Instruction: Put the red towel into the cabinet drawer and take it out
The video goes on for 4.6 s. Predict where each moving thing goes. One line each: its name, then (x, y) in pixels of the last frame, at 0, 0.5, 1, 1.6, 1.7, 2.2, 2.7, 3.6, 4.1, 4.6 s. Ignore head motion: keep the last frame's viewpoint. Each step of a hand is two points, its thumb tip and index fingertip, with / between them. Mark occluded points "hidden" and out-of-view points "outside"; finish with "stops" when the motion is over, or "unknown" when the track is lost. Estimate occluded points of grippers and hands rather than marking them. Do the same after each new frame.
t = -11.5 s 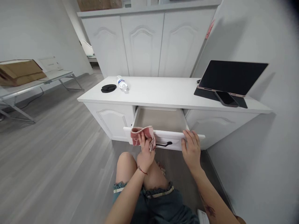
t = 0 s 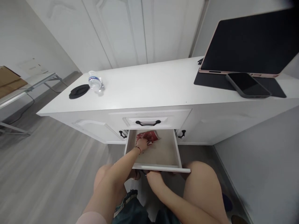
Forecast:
red patterned towel: (148, 137) (131, 148) (104, 189) (126, 153) (130, 153) (160, 154) (170, 158) (141, 163) (130, 159) (139, 160)
white drawer with black handle: (152, 163) (152, 166) (149, 167) (150, 155) (150, 156) (149, 155) (151, 156) (151, 156) (151, 153) (151, 150)
left hand: (150, 146)/(148, 144) (130, 148)/(133, 144) (108, 198)/(105, 194) (137, 162)/(138, 158) (141, 163)/(142, 160) (169, 169)/(172, 163) (175, 170)/(180, 164) (146, 170)/(151, 160) (134, 169)/(139, 163) (137, 155)/(136, 155)
right hand: (151, 174)/(147, 172) (157, 181)/(154, 179) (172, 171)/(171, 166) (169, 155)/(171, 153) (170, 155)/(171, 152) (190, 151)/(185, 150) (193, 153)/(187, 150) (163, 168)/(158, 162) (157, 169)/(152, 162) (157, 168)/(151, 159)

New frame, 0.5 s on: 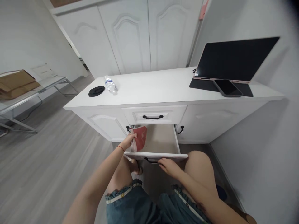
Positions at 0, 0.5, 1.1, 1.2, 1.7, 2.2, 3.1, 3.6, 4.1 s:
red patterned towel: (139, 138) (119, 165) (134, 142) (137, 143) (163, 144) (171, 148) (146, 154) (136, 150) (145, 148)
white drawer with black handle: (156, 153) (153, 154) (154, 145) (154, 145) (153, 144) (155, 144) (155, 144) (155, 143) (155, 142)
left hand: (138, 137)/(140, 135) (123, 171)/(120, 169) (143, 150)/(143, 147) (147, 151)/(147, 149) (170, 156)/(172, 151) (175, 158)/(179, 154) (150, 159)/(155, 152) (140, 158)/(143, 154) (143, 144)/(142, 144)
right hand: (160, 165)/(158, 164) (172, 156)/(172, 153) (170, 144)/(172, 143) (171, 143)/(172, 143) (187, 139)/(183, 140) (189, 140)/(185, 140) (166, 153)/(161, 150) (160, 155)/(156, 150) (160, 156)/(154, 149)

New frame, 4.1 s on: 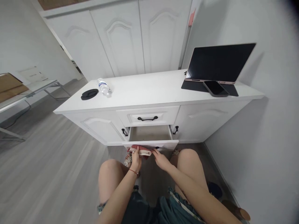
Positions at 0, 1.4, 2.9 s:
red patterned towel: (141, 151) (147, 153) (126, 155)
white drawer with black handle: (150, 143) (151, 144) (149, 132)
left hand: (139, 146)/(138, 147) (140, 150)/(141, 147) (117, 156)/(117, 154)
right hand: (156, 157)/(150, 151) (152, 156)/(150, 152) (150, 134)/(149, 135)

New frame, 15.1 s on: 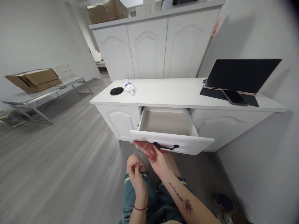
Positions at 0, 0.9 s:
red patterned towel: (145, 148) (186, 145)
left hand: (139, 164)/(137, 164) (160, 148)/(158, 148)
right hand: (154, 145)/(151, 143) (196, 146)/(188, 139)

